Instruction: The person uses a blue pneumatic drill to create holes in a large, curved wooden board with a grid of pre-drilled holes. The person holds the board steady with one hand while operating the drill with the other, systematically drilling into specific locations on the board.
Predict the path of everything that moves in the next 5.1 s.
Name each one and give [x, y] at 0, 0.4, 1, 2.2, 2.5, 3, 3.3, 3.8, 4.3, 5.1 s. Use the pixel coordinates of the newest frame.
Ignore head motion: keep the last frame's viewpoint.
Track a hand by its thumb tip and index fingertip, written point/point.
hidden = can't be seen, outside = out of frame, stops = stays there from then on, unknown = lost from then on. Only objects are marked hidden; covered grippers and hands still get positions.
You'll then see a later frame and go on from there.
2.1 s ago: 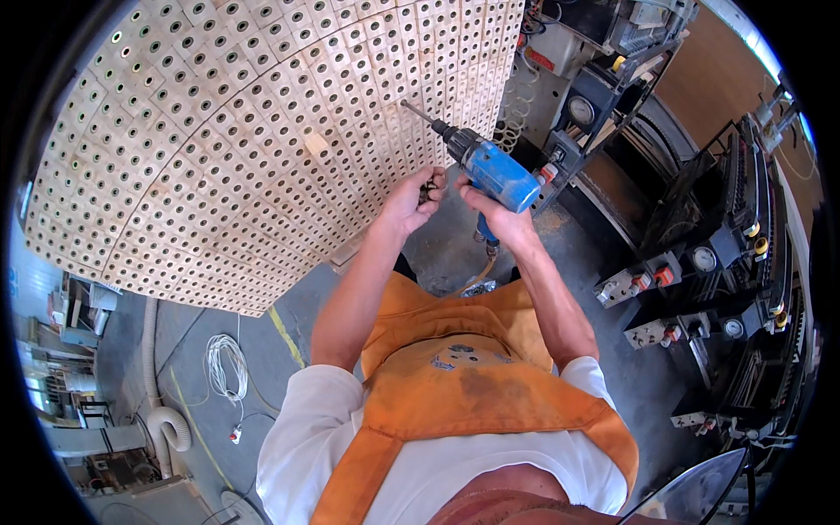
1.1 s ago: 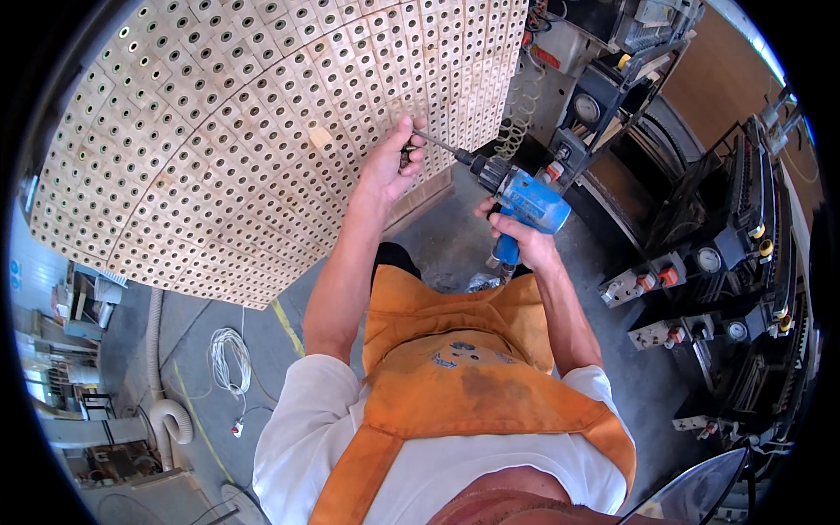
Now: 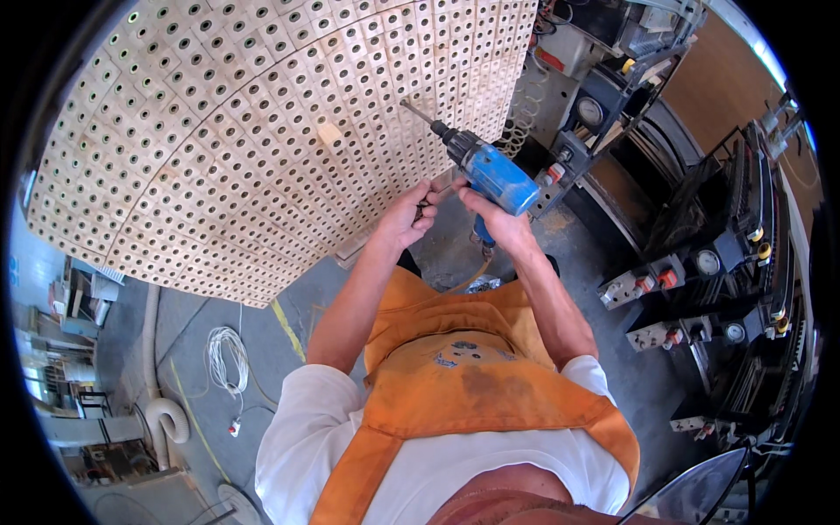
blue pneumatic drill: [493, 175] [502, 188] [525, 190] [479, 195] [478, 194] [510, 216] [513, 219] [482, 203] [474, 201] [502, 226]
handful of small metal threaded inserts: [421, 207] [410, 196] [404, 163] [402, 178] [407, 205] [388, 177] [403, 177] [403, 190] [402, 219] [399, 183]
left hand: [425, 183]/[436, 189] [413, 163]/[426, 170] [403, 132]/[416, 136] [400, 149]/[415, 154] [411, 181]/[422, 180] [388, 144]/[403, 151] [402, 146]/[417, 156] [405, 163]/[420, 166] [406, 190]/[420, 191] [402, 153]/[413, 158]
right hand: [464, 193]/[463, 182] [470, 205]/[469, 191] [490, 207]/[487, 190] [449, 212]/[447, 202] [448, 212]/[446, 200] [479, 236]/[473, 221] [481, 237]/[476, 225] [451, 219]/[450, 209] [446, 216]/[445, 205] [472, 242]/[468, 231]

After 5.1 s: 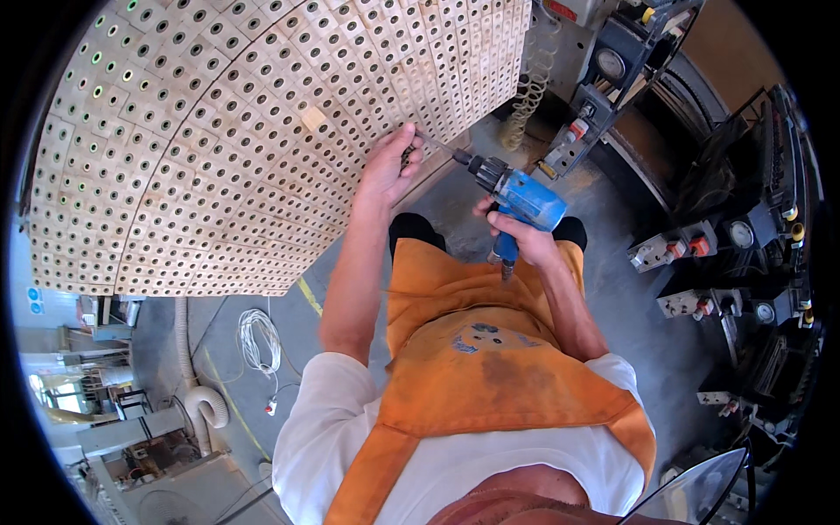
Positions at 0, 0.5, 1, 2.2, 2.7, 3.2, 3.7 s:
blue pneumatic drill: [522, 196] [480, 183] [479, 180] [491, 192] [477, 190] [491, 204] [495, 180]
handful of small metal threaded inserts: [406, 156] [414, 181] [414, 204] [401, 151] [414, 201] [408, 210] [410, 210]
left hand: [405, 124]/[418, 127] [416, 158]/[426, 161] [418, 174]/[431, 176] [398, 124]/[413, 124] [414, 176]/[425, 178] [406, 183]/[420, 183] [410, 186]/[423, 182]
right hand: [490, 215]/[485, 203] [453, 201]/[450, 190] [451, 196]/[446, 182] [461, 211]/[459, 198] [448, 206]/[446, 200] [456, 215]/[453, 202] [458, 199]/[454, 184]

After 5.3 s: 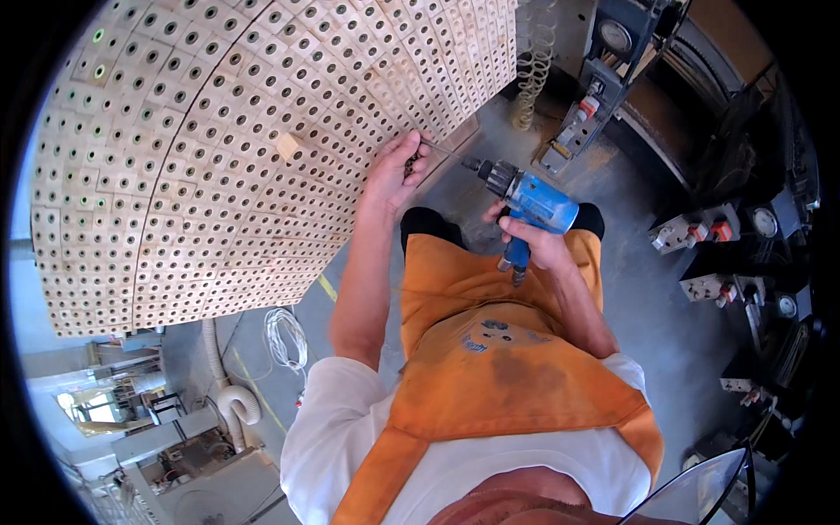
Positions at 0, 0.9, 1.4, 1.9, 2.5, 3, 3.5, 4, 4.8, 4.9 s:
blue pneumatic drill: [533, 198] [487, 182] [529, 203] [534, 204] [527, 208] [507, 175] [496, 176] [528, 189] [508, 162] [508, 161]
handful of small metal threaded inserts: [411, 161] [417, 190] [406, 152] [407, 158] [420, 152] [412, 139] [415, 176] [407, 145] [435, 164] [437, 174]
left hand: [414, 131]/[428, 135] [416, 162]/[430, 160] [400, 126]/[414, 129] [412, 128]/[421, 131] [422, 118]/[431, 122] [406, 112]/[419, 107] [413, 154]/[425, 151] [402, 115]/[417, 117] [434, 137]/[446, 141] [433, 146]/[447, 150]
right hand: [501, 220]/[496, 207] [456, 200]/[454, 184] [496, 224]/[490, 206] [505, 223]/[498, 210] [495, 221]/[490, 205] [473, 189]/[469, 178] [463, 190]/[461, 182] [496, 207]/[490, 193] [475, 176]/[472, 166] [475, 175]/[473, 164]

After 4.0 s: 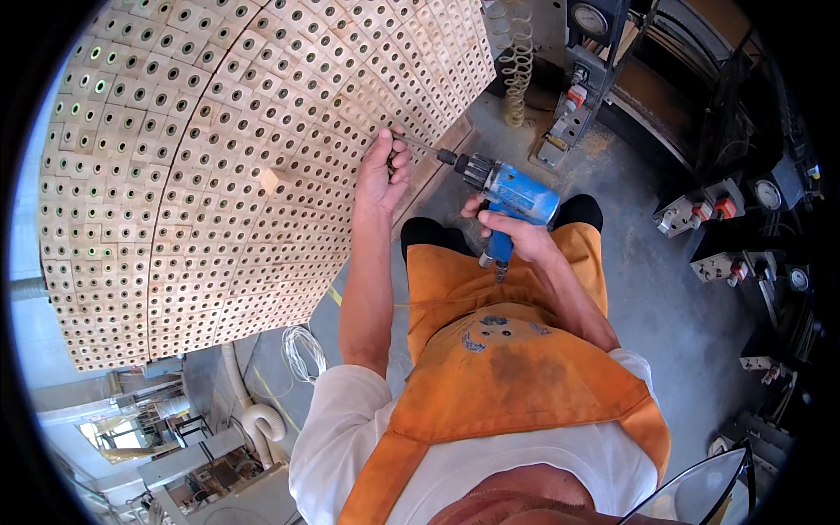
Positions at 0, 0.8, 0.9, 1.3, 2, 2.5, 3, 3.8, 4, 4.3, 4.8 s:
blue pneumatic drill: [514, 192] [491, 166] [491, 166] [488, 162] [517, 174] [489, 156] [517, 178] [521, 192] [499, 171] [487, 167] [477, 164]
handful of small metal threaded inserts: [391, 161] [422, 176] [425, 185] [412, 184] [405, 135] [424, 188] [402, 182] [398, 157] [391, 146] [414, 172] [415, 197]
left hand: [382, 132]/[397, 132] [418, 149]/[431, 152] [419, 159]/[433, 160] [413, 157]/[424, 150] [396, 105]/[413, 108] [427, 162]/[437, 161] [401, 154]/[413, 148] [396, 123]/[415, 125] [384, 114]/[402, 108] [416, 148]/[425, 146] [413, 172]/[428, 163]
right hand: [483, 214]/[477, 200] [460, 185]/[456, 175] [460, 184]/[456, 174] [459, 184]/[456, 173] [482, 194]/[478, 179] [458, 179]/[457, 168] [482, 201]/[478, 184] [489, 213]/[483, 200] [467, 195]/[462, 182] [458, 194]/[454, 182] [450, 189]/[449, 181]

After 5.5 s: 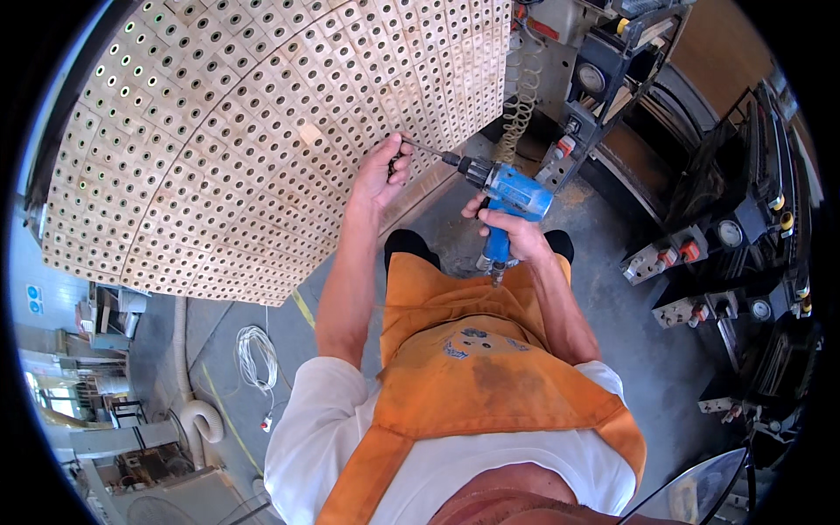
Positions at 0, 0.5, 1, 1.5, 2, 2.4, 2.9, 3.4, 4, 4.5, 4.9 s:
blue pneumatic drill: [511, 190] [484, 187] [474, 177] [493, 190] [514, 191] [482, 175] [482, 175] [523, 194] [492, 168] [508, 180] [531, 183]
handful of small metal threaded inserts: [392, 164] [398, 150] [410, 196] [383, 170] [400, 159] [405, 165] [412, 201] [405, 155] [425, 187] [404, 177] [411, 147]
left hand: [395, 134]/[406, 139] [394, 123]/[409, 125] [408, 173]/[420, 178] [383, 140]/[396, 138] [399, 128]/[415, 129] [411, 143]/[421, 147] [414, 172]/[428, 173] [407, 123]/[420, 131] [432, 162]/[444, 165] [409, 148]/[420, 150] [413, 116]/[428, 125]
right hand: [482, 212]/[478, 198] [453, 203]/[452, 192] [446, 196]/[443, 188] [461, 208]/[458, 196] [481, 211]/[478, 197] [454, 195]/[452, 185] [452, 194]/[451, 183] [489, 212]/[485, 199] [462, 184]/[460, 174] [476, 197]/[473, 184] [503, 205]/[498, 190]

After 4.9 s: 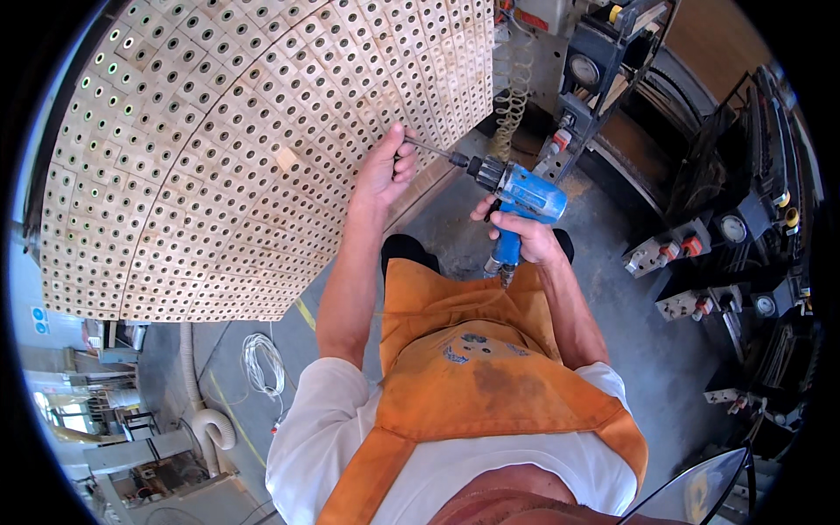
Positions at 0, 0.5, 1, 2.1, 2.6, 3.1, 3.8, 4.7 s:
blue pneumatic drill: [524, 190] [506, 192] [490, 161] [523, 184] [497, 163] [491, 156] [519, 179] [479, 165]
handful of small metal threaded inserts: [396, 159] [400, 138] [395, 171] [397, 145] [399, 129] [432, 203] [384, 151] hidden
left hand: [396, 126]/[413, 134] [401, 112]/[419, 116] [391, 148]/[402, 148] [400, 112]/[415, 118] [400, 104]/[418, 101] [435, 181]/[449, 173] [376, 122]/[394, 127] [420, 183]/[431, 188]
right hand: [495, 215]/[489, 198] [473, 209]/[471, 192] [460, 182]/[456, 174] [488, 207]/[485, 188] [464, 184]/[462, 172] [459, 177]/[458, 168] [487, 205]/[481, 187] [450, 186]/[449, 177]

